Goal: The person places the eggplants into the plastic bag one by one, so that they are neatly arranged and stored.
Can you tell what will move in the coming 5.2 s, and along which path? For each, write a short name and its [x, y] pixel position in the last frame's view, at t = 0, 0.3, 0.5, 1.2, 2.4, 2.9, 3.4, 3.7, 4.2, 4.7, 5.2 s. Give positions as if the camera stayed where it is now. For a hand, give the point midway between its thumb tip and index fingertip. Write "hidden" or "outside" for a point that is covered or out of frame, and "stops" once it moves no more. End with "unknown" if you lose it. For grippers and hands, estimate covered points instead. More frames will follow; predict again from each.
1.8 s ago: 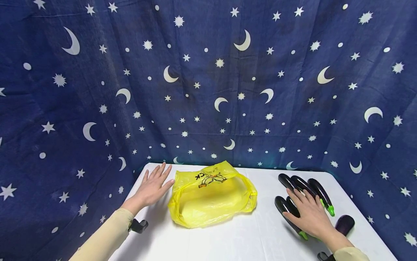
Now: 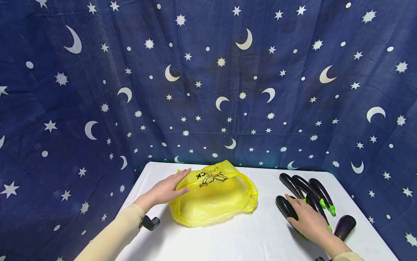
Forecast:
dark purple eggplant with green stem: [289, 213] [289, 213] [289, 213] [283, 213] [273, 212] [271, 208] [256, 200] [240, 199] [213, 195] [198, 195] [190, 197]
right hand: [290, 209] [290, 212] [291, 213] [285, 212] [276, 210] [275, 205] [260, 198] [244, 197] [217, 194] [199, 192] [189, 193]

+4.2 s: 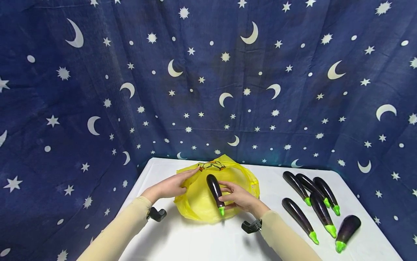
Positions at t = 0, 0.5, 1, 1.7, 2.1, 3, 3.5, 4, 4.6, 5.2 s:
dark purple eggplant with green stem: [216, 193] [200, 192] [192, 194] [191, 196] stops
right hand: [219, 191] [201, 189] [192, 190] [190, 193] [190, 191] [219, 195] [256, 198] [287, 200] [299, 210] [303, 213]

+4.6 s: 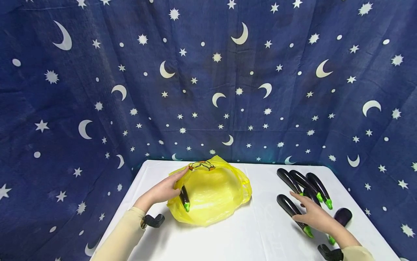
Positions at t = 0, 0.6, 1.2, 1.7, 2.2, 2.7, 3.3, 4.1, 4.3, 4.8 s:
dark purple eggplant with green stem: [293, 214] [293, 214] [293, 214] [293, 214] [294, 214] [293, 213] [293, 214] [279, 206] [270, 200] [244, 195]
right hand: [293, 206] [297, 209] [298, 210] [298, 210] [297, 211] [296, 211] [296, 211] [283, 202] [274, 197] [248, 193]

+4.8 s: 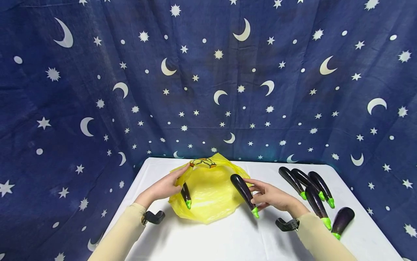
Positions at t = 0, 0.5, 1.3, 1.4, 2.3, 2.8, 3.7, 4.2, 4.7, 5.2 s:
dark purple eggplant with green stem: [244, 194] [215, 192] [196, 184] [195, 184] [189, 189] stops
right hand: [249, 191] [219, 190] [197, 181] [196, 181] [190, 185] [190, 188] [199, 187] [210, 191] [239, 190] [278, 185]

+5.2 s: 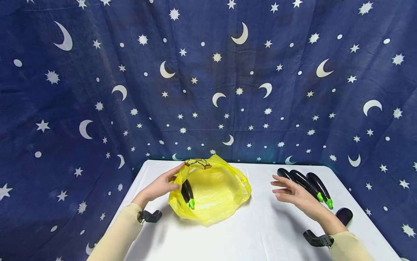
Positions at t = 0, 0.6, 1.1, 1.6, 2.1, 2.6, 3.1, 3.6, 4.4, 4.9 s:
dark purple eggplant with green stem: [342, 219] [342, 219] [342, 219] [342, 219] [340, 224] [340, 224] [340, 223] [340, 224] [332, 202] [306, 191]
right hand: [276, 186] [324, 192] [350, 200] [355, 217] [356, 222] unknown

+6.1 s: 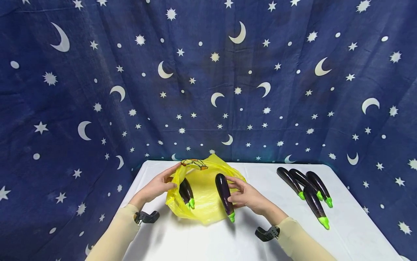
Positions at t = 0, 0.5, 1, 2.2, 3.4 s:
dark purple eggplant with green stem: [224, 195] [210, 193] [200, 187] [194, 187] [195, 188]
right hand: [228, 189] [212, 187] [202, 182] [195, 183] [201, 189]

